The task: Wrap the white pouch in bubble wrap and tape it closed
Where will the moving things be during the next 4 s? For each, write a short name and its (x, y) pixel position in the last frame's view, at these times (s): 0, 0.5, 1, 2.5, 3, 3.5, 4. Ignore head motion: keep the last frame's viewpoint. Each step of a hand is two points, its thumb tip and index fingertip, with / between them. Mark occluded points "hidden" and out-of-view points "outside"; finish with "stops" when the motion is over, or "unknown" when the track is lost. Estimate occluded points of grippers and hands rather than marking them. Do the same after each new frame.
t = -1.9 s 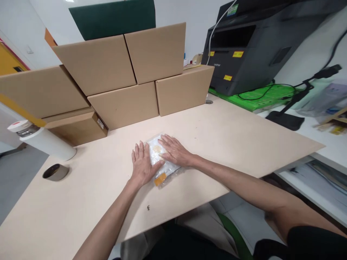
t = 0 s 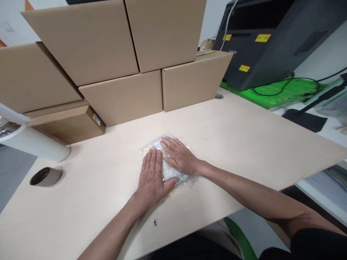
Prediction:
white pouch with yellow circles: (166, 161) (170, 161) (137, 155) (149, 166) (157, 169) (140, 180) (165, 181)
bubble wrap sheet with orange tape: (168, 163) (173, 162) (161, 152) (175, 157) (186, 146) (184, 151) hidden
left hand: (177, 179)/(162, 152) (179, 190)/(170, 156) (125, 148)/(131, 142) (139, 161)/(142, 153) (147, 183)/(135, 168) (130, 204)/(134, 198) (150, 221)/(152, 221)
right hand: (164, 158)/(158, 144) (179, 136)/(176, 128) (184, 137)/(183, 135) (182, 142)/(182, 141) (201, 126)/(199, 124) (217, 112)/(216, 110) unknown

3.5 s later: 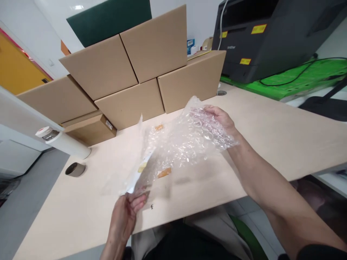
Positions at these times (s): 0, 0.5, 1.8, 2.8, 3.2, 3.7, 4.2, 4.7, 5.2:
white pouch with yellow circles: (141, 172) (160, 172) (166, 174) (137, 167) (132, 170) (130, 168) (158, 158) (158, 159) (183, 159)
bubble wrap sheet with orange tape: (173, 146) hidden (176, 147) (170, 149) (171, 150) (173, 151) (181, 147) (183, 149) (193, 143)
left hand: (133, 190)/(136, 186) (145, 201)/(149, 203) (154, 166)/(150, 170) (126, 167)/(124, 170) (123, 171)/(120, 177) (119, 167)/(121, 169) (167, 162)/(172, 165) (160, 170)/(159, 165) (176, 155)/(177, 145)

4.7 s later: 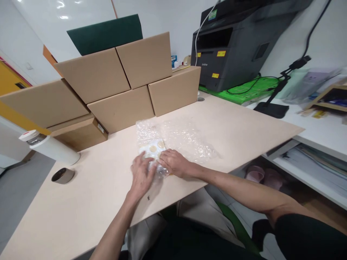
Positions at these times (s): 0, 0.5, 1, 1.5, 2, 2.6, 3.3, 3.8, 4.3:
white pouch with yellow circles: (153, 153) (173, 149) (184, 141) (181, 163) (159, 153) (158, 150) stops
bubble wrap sheet with orange tape: (173, 145) (181, 139) (183, 137) (178, 161) (162, 156) stops
left hand: (155, 163)/(153, 160) (169, 145)/(168, 138) (201, 154)/(197, 148) (169, 152)/(163, 138) (139, 141)/(139, 143) (160, 150)/(151, 140) (161, 153)/(152, 141) (152, 151)/(147, 140) (152, 153)/(147, 141)
right hand: (158, 161)/(160, 163) (177, 148)/(171, 148) (200, 135)/(199, 137) (184, 157)/(179, 151) (160, 142)/(162, 138) (156, 146)/(153, 137) stops

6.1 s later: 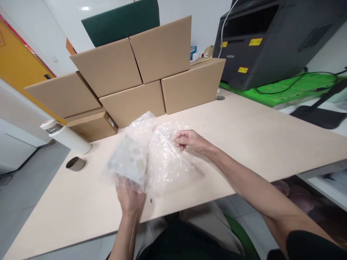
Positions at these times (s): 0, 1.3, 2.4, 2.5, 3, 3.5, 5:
white pouch with yellow circles: (130, 162) (126, 181) (130, 172) (130, 172) (131, 172) (127, 175) (159, 157)
bubble wrap sheet with orange tape: (153, 155) (173, 150) (170, 153) (170, 153) (166, 156) (161, 159) (169, 149)
left hand: (136, 173)/(126, 160) (113, 197)/(112, 212) (115, 190)/(112, 188) (115, 193)/(111, 191) (116, 201)/(115, 195) (114, 201)/(115, 194) (155, 165)/(144, 151)
right hand: (175, 141)/(175, 142) (197, 129)/(200, 131) (197, 129)/(200, 129) (199, 125)/(202, 121) (144, 167)/(139, 161) (130, 178)/(131, 170) (161, 150)/(157, 154)

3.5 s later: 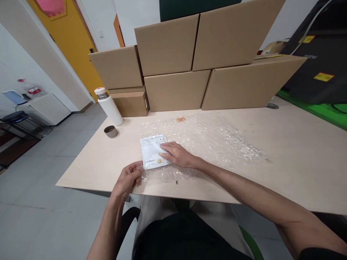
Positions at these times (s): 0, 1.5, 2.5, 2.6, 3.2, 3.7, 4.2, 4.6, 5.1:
white pouch with yellow circles: (155, 152) (196, 144) (216, 138) (216, 137) (217, 151) (201, 134) stops
bubble wrap sheet with orange tape: (195, 147) (212, 139) (215, 132) (215, 131) (225, 161) (202, 140) stops
left hand: (146, 168)/(144, 164) (199, 148)/(186, 133) (241, 153)/(235, 143) (239, 152)/(235, 142) (196, 137)/(197, 128) (190, 133)/(184, 125) (196, 138)/(196, 127) (203, 142)/(201, 126) (202, 144)/(203, 128)
right hand: (161, 154)/(159, 148) (202, 137)/(194, 140) unknown

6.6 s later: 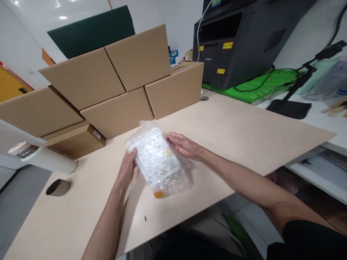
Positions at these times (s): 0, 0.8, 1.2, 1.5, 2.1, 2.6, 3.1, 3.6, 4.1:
white pouch with yellow circles: (156, 156) (151, 166) (149, 162) (147, 161) (151, 161) (151, 161) (150, 163) (121, 181) (117, 184)
bubble wrap sheet with orange tape: (159, 160) (165, 163) (163, 152) (164, 150) (160, 155) (162, 153) (164, 151) (165, 153) (162, 154)
left hand: (136, 148)/(137, 144) (153, 167)/(143, 148) (146, 172)/(130, 158) (159, 177)/(155, 166) (116, 188)/(108, 181) (139, 170)/(139, 175) (139, 168)/(137, 174) (111, 190)/(109, 196) (111, 189)/(105, 189)
right hand: (168, 139)/(167, 140) (161, 150)/(160, 148) (170, 139)/(169, 133) (172, 137)/(171, 131) (181, 127)/(182, 126) (184, 129)/(186, 127) (187, 130)/(189, 126) (190, 131)/(192, 123) (127, 193)/(124, 182)

